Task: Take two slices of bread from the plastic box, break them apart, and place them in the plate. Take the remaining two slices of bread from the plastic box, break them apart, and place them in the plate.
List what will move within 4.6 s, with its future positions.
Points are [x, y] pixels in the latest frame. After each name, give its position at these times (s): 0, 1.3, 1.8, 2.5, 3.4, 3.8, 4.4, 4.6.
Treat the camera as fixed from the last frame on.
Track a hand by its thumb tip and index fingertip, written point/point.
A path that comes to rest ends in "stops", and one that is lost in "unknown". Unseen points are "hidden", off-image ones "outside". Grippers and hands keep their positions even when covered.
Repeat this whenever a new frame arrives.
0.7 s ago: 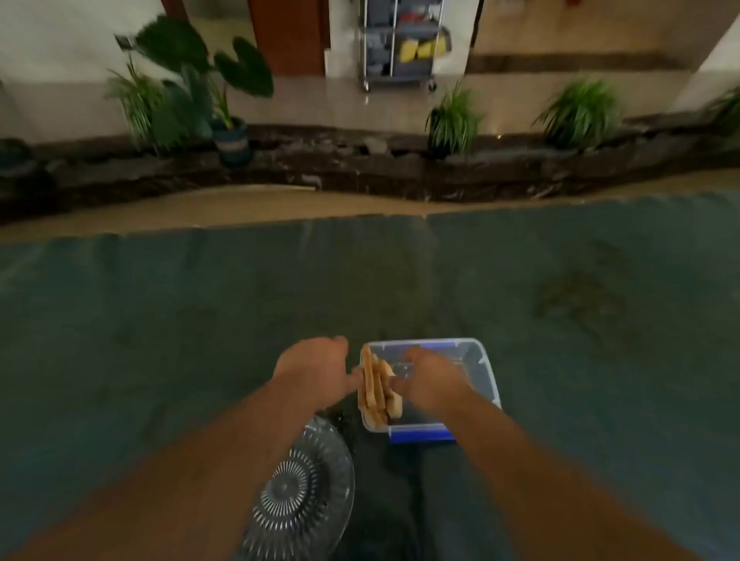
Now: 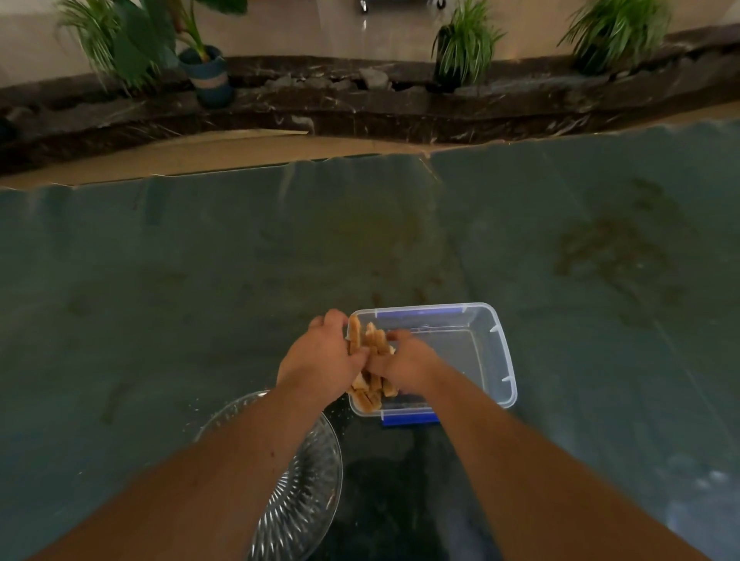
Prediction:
slice of bread: [370, 361] [221, 419] [213, 472] [222, 450] stops
slice of bread: [383, 363] [247, 419] [290, 442] [284, 437] [290, 441] stops
slice of bread: hidden [362, 361] [362, 361] [362, 361] [366, 358] [370, 355] [382, 358] [387, 354]
left hand: [364, 344]/[347, 324] [220, 404]/[223, 412] [184, 471]/[173, 445] [206, 495]/[230, 461] [364, 357]/[342, 358] [362, 359]/[344, 354] [358, 362]/[351, 358] [351, 352]/[345, 348]
right hand: [356, 355]/[376, 342] [230, 410]/[241, 401] [303, 442]/[317, 402] [280, 465]/[275, 437] [354, 352]/[368, 347] [365, 348]/[365, 351] [384, 348]/[381, 358] [391, 344]/[388, 358]

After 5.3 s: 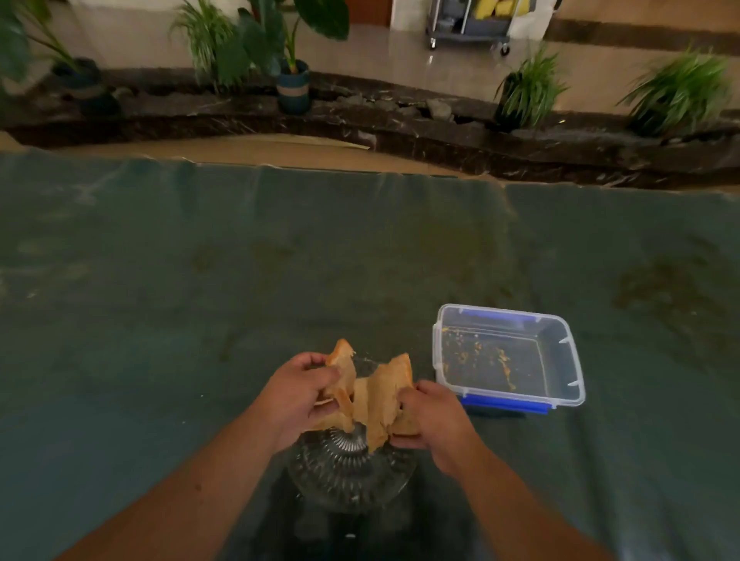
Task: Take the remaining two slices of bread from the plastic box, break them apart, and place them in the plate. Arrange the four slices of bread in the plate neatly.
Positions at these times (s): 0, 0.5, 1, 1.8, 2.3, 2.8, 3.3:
slice of bread: [325, 416] [325, 416] [325, 416] [325, 416] [325, 398] [328, 391] [326, 390]
slice of bread: [364, 400] [364, 400] [364, 400] [364, 400] [376, 397] [378, 389] [381, 390]
slice of bread: [340, 382] [314, 433] [320, 436] [319, 477] [322, 477] [321, 474] [325, 455]
slice of bread: [390, 400] [377, 434] [373, 437] [381, 471] [378, 478] [379, 477] [377, 456]
left hand: [341, 373]/[337, 369] [305, 433]/[298, 395] [328, 427]/[325, 404] [333, 444]/[332, 431] [337, 436]/[334, 404] [339, 459]/[328, 428] [326, 482]/[333, 443]
right hand: [397, 394]/[392, 396] [394, 426]/[408, 406] [363, 430]/[370, 395] [381, 431]/[371, 421] [374, 433]/[364, 406] [370, 443]/[378, 424] [369, 479]/[363, 435]

